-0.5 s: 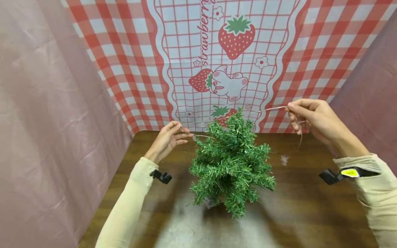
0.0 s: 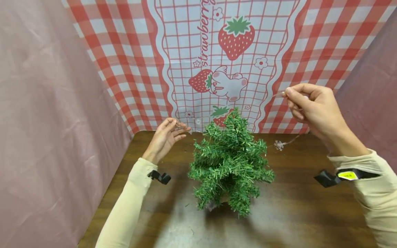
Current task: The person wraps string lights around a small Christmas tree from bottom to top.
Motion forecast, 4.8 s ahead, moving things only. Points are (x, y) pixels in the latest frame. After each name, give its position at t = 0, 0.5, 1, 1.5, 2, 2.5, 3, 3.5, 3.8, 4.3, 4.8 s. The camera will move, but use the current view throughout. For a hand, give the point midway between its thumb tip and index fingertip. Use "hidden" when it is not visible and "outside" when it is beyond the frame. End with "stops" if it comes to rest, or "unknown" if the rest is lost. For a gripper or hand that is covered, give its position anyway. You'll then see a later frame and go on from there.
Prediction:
clear string lights: (239, 108) (230, 114) (233, 116) (230, 114) (225, 115) (216, 136) (209, 150) (200, 156) (198, 156) (198, 165) (205, 187)
left hand: (181, 122) (187, 128) (191, 133) (185, 126) (174, 132) (167, 149) (167, 148) (161, 139) (160, 137) (155, 155) (155, 165)
right hand: (288, 94) (278, 90) (275, 101) (280, 87) (278, 90) (268, 126) (246, 158) (239, 173) (235, 177) (246, 186) (263, 204)

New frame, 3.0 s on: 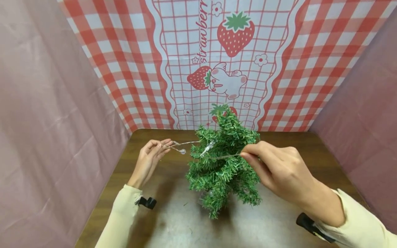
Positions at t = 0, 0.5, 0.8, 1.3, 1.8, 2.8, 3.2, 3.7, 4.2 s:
clear string lights: (208, 148) (199, 155) (196, 155) (196, 163) (204, 186) (259, 194) (278, 189) (282, 186) (295, 184)
left hand: (166, 146) (159, 137) (158, 136) (153, 154) (153, 164) (182, 186) (197, 192) (213, 190) (232, 192)
right hand: (247, 156) (239, 172) (235, 176) (246, 186) (264, 204) (346, 197) (363, 188) (374, 186) unknown

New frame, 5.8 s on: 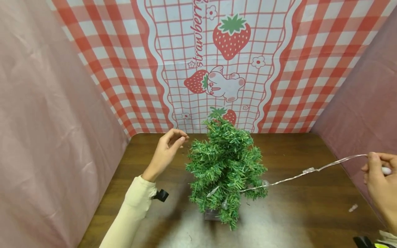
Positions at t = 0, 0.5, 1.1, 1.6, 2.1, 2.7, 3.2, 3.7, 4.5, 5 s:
clear string lights: hidden (297, 166) (277, 167) (270, 148) (258, 134) (239, 121) (234, 115) (236, 120) (247, 124) (243, 124)
left hand: (189, 137) (200, 130) (210, 124) (218, 116) (218, 122) (216, 125) (224, 126) (222, 125) (215, 126) unknown

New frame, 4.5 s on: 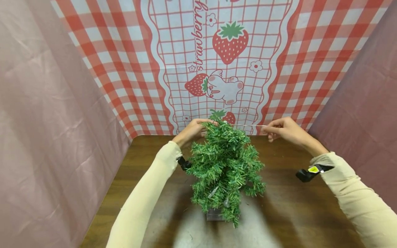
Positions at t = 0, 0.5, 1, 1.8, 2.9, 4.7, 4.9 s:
clear string lights: (245, 125) (242, 125) (250, 134) (221, 123) (211, 117) (183, 153) (184, 158)
right hand: (267, 130) (265, 129) (255, 132) (250, 123) (240, 107) (202, 165) (206, 172)

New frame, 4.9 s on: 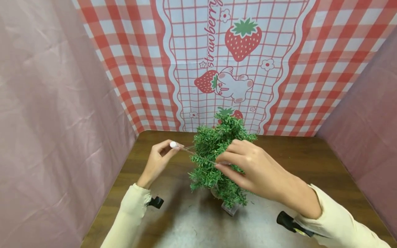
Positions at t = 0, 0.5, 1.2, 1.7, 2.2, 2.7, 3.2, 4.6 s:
clear string lights: (195, 154) (196, 164) (203, 174) (223, 173) (242, 168) (259, 161) (264, 155) (259, 143)
left hand: (184, 147) (185, 155) (187, 165) (199, 170) (211, 176) (213, 177) (206, 174) (216, 113)
right hand: (220, 168) (220, 181) (233, 188) (261, 179) (288, 168) (299, 160) (300, 152) (285, 124)

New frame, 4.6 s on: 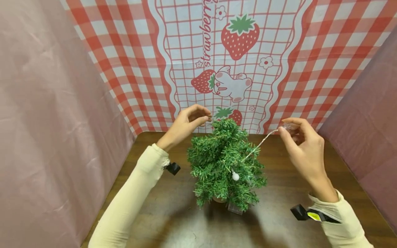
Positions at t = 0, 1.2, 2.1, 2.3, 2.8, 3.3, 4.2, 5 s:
clear string lights: (258, 146) (240, 115) (231, 111) (221, 109) (209, 110) (204, 116) (209, 121) (216, 124)
left hand: (213, 116) (233, 113) (229, 113) (226, 114) (215, 114) (212, 121) (214, 123) (222, 127)
right hand: (285, 125) (252, 102) (235, 106) (233, 107) (232, 109) (222, 121) (224, 123) (223, 125)

